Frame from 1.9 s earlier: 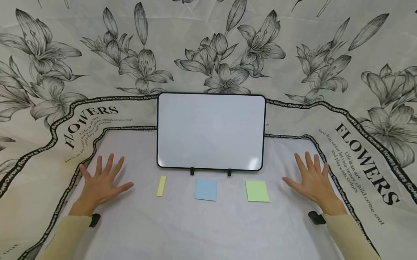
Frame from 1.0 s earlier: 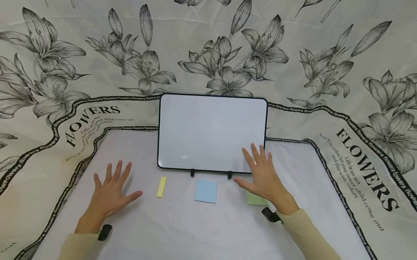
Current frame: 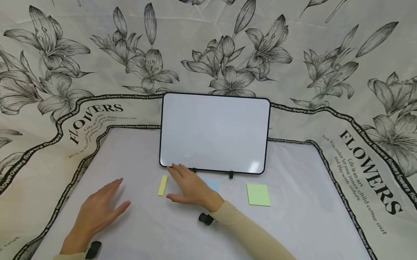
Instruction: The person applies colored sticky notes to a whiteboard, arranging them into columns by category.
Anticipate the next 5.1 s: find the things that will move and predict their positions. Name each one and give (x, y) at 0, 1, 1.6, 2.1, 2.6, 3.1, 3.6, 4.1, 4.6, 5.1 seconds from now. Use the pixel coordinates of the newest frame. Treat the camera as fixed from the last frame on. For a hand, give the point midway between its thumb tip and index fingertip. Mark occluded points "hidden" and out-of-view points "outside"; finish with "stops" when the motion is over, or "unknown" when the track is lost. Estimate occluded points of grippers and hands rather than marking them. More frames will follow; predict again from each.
narrow yellow sticky note: hidden hidden hidden (162, 183) (163, 184) (163, 183) (164, 180) (170, 174) (172, 163) (175, 125)
left hand: (134, 190) (132, 192) (141, 192) (157, 188) (167, 189) stops
right hand: (175, 181) (168, 190) (169, 187) (172, 182) (172, 181) (173, 182) (172, 177) (180, 168) (180, 159) (184, 122)

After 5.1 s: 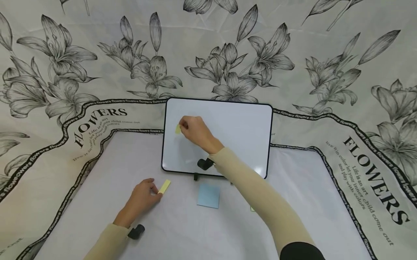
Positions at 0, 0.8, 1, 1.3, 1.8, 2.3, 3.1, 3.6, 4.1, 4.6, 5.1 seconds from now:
narrow yellow sticky note: (178, 129) (182, 102) (181, 101) (180, 104) (178, 111) stops
left hand: (167, 195) (166, 193) (166, 193) (167, 193) (167, 193) (166, 192) (177, 126) (181, 119) (184, 117) (181, 115) (180, 117)
right hand: (187, 126) (190, 98) (189, 97) (188, 100) (186, 110) (188, 119) (187, 128) (185, 133) (186, 136) stops

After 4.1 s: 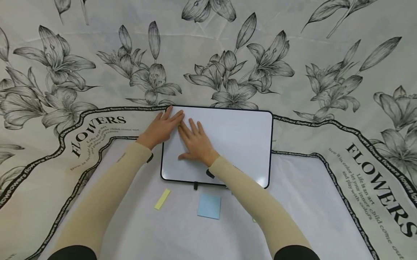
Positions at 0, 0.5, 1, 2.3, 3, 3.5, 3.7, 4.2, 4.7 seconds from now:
left hand: (183, 124) (181, 122) (179, 124) (151, 176) (135, 194) (135, 201) (133, 202) (135, 202) (138, 203)
right hand: (185, 142) (185, 143) (185, 145) (197, 162) (178, 189) (166, 200) stops

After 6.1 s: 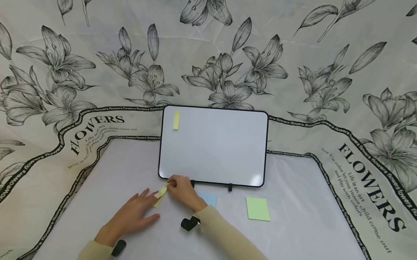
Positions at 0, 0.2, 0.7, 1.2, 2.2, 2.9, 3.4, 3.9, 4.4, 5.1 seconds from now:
narrow yellow sticky note: (162, 191) (162, 191) (160, 192) (162, 191) (171, 163) (175, 134) (175, 129) (174, 131) (172, 138) (174, 138)
right hand: (174, 184) (172, 186) (164, 193) (171, 185) (179, 158) (183, 131) (183, 124) (181, 127) (178, 140) (181, 149)

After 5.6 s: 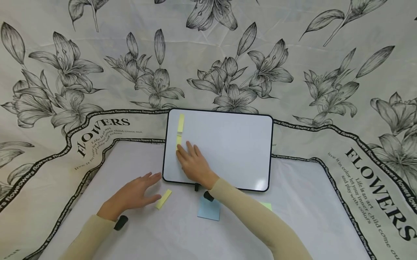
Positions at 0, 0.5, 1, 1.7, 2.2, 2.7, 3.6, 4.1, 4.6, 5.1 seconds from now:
left hand: (168, 185) (182, 154) (189, 145) unknown

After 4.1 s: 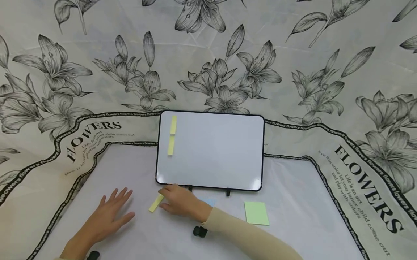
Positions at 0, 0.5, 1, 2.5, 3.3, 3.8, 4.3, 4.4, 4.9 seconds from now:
narrow yellow sticky note: hidden hidden hidden (153, 205) (159, 195) (162, 192) (162, 192) (163, 191) (164, 187)
left hand: (141, 200) (135, 206) (137, 209) (143, 209) (165, 211) stops
right hand: (167, 196) (160, 208) (161, 206) (160, 204) (168, 192) (171, 188) (172, 186) (172, 185) (174, 181)

